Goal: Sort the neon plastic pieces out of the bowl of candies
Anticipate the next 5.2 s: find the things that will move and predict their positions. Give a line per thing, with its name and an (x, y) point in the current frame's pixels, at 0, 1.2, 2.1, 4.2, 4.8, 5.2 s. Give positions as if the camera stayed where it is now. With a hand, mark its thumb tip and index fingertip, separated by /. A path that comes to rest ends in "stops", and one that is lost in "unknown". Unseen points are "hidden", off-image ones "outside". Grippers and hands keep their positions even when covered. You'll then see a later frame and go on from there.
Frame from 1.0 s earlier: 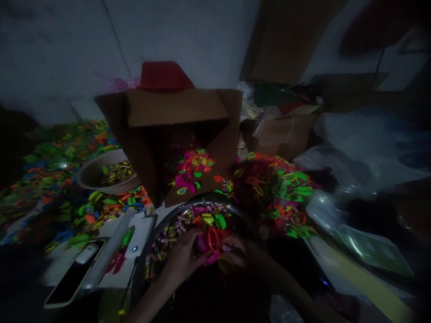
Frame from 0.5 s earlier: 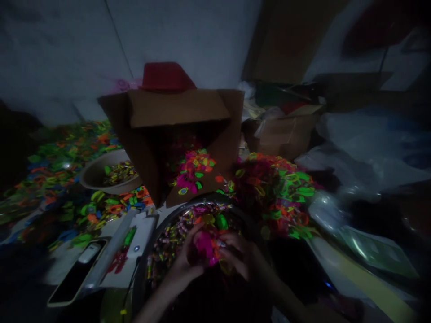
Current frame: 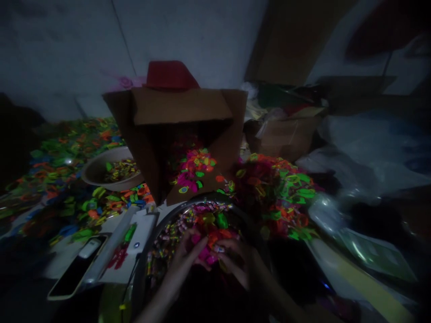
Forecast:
magenta plastic piece: (205, 254) (204, 260) (208, 273) hidden hidden hidden
left hand: (207, 241)/(203, 240) (217, 258)/(212, 257) (217, 275)/(219, 266) unknown
right hand: (220, 256)/(215, 248) (225, 257)/(216, 251) (223, 280)/(213, 271) unknown

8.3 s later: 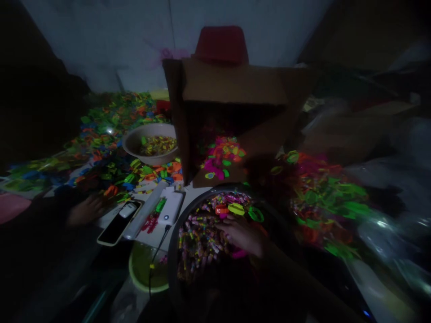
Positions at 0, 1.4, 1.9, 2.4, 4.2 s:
right hand: (226, 235)/(213, 227) (218, 222)/(206, 211) unknown

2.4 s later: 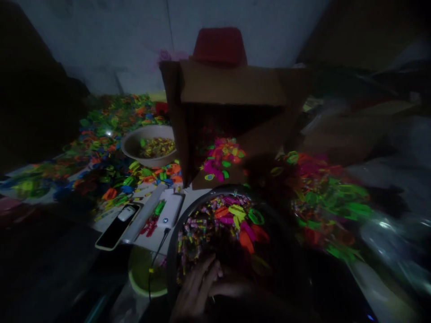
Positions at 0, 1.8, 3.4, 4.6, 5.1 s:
orange plastic piece: (246, 241) (246, 241) (246, 241) (255, 254) (251, 251)
handful of wrapped candies: hidden hidden (228, 267) (274, 258) (276, 267)
left hand: (208, 286)/(217, 264) (223, 310)/(222, 293) (208, 272)/(215, 264) (250, 248)/(249, 242) (254, 258)/(250, 246)
right hand: (189, 284)/(187, 263) (207, 255)/(200, 236) (214, 279)/(209, 257) (271, 264)/(263, 244) (279, 270)/(266, 250)

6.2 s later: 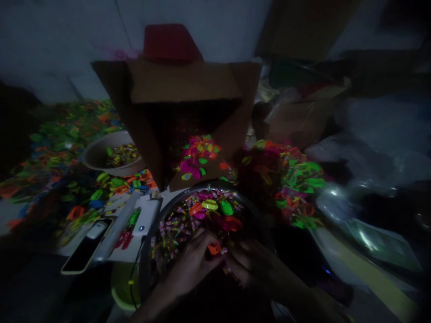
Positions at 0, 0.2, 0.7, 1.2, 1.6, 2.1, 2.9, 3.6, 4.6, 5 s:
neon yellow plastic piece: (210, 205) (210, 205) (210, 205) (210, 205) (210, 205) (210, 205) (210, 205) (217, 224) (217, 245) (217, 245)
handful of wrapped candies: (231, 269) (231, 270) (231, 270) (234, 271) (239, 265) (237, 259) (236, 225) (239, 238) (238, 259) (238, 257)
left hand: (219, 255)/(220, 248) (219, 256)/(222, 250) (219, 256)/(223, 253) (219, 255)/(222, 246) (221, 256)/(225, 240) (216, 253)/(221, 241) (203, 208)/(208, 204) (222, 228)/(218, 221) (227, 247)/(227, 237) (222, 250)/(226, 243)
right hand: (237, 271)/(224, 260) (240, 272)/(226, 260) (240, 269)/(226, 258) (234, 265)/(223, 253) (241, 258)/(225, 247) (237, 260)/(228, 253) (232, 226)/(229, 212) (245, 241)/(235, 225) (255, 258)/(231, 246) (248, 257)/(225, 248)

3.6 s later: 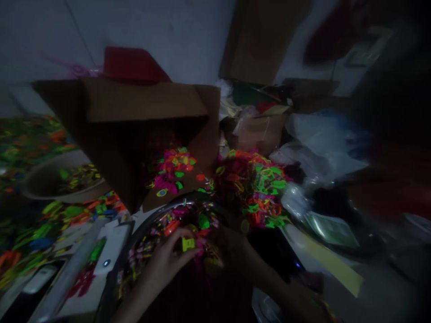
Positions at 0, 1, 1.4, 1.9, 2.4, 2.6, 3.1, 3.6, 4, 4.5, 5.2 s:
neon yellow plastic piece: (189, 244) (187, 267) (189, 268) (187, 275) hidden hidden hidden hidden hidden hidden hidden
orange plastic piece: (172, 228) (172, 228) (172, 228) (172, 228) (172, 228) (172, 228) (177, 256) (172, 270) (175, 278) (182, 283) (185, 282)
handful of wrapped candies: (212, 255) (210, 278) (211, 276) (212, 277) (210, 270) (210, 267) (209, 260) (208, 272) (209, 279) (210, 278) (215, 275)
left hand: (195, 248)/(191, 241) (197, 268)/(198, 256) (195, 272)/(199, 262) (194, 274)/(199, 269) (164, 237)/(166, 229) (163, 239)/(166, 233) (181, 257)/(179, 252) (192, 278)/(181, 267) (196, 285)/(181, 270) (195, 283)/(190, 270) (192, 280)/(194, 270)
right hand: (219, 256)/(208, 242) (227, 272)/(202, 266) (222, 273)/(197, 269) (216, 277)/(197, 267) (254, 191)/(259, 180) (244, 210)/(239, 203) (217, 260)/(200, 254) (212, 266)/(201, 263) (211, 283)/(198, 270) (213, 286)/(198, 269) (209, 283)/(199, 257)

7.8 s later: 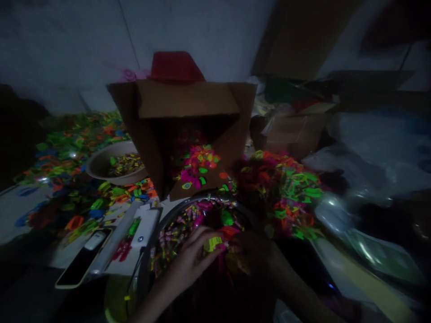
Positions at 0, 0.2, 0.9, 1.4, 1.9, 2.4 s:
neon yellow plastic piece: (213, 243) (215, 245) (215, 252) (216, 253) (221, 262) (221, 262)
handful of wrapped candies: (237, 259) (242, 261) (243, 265) (240, 276) (237, 286) (238, 285)
left hand: (217, 249)/(223, 237) (218, 252)/(222, 237) (224, 258)/(223, 249) (221, 259)/(224, 250) (220, 261)/(221, 266) (221, 263)/(220, 267)
right hand: (242, 250)/(228, 241) (244, 256)/(233, 250) (242, 268)/(231, 255) (241, 267)/(228, 262) (246, 291)/(225, 271) (235, 277)/(225, 272)

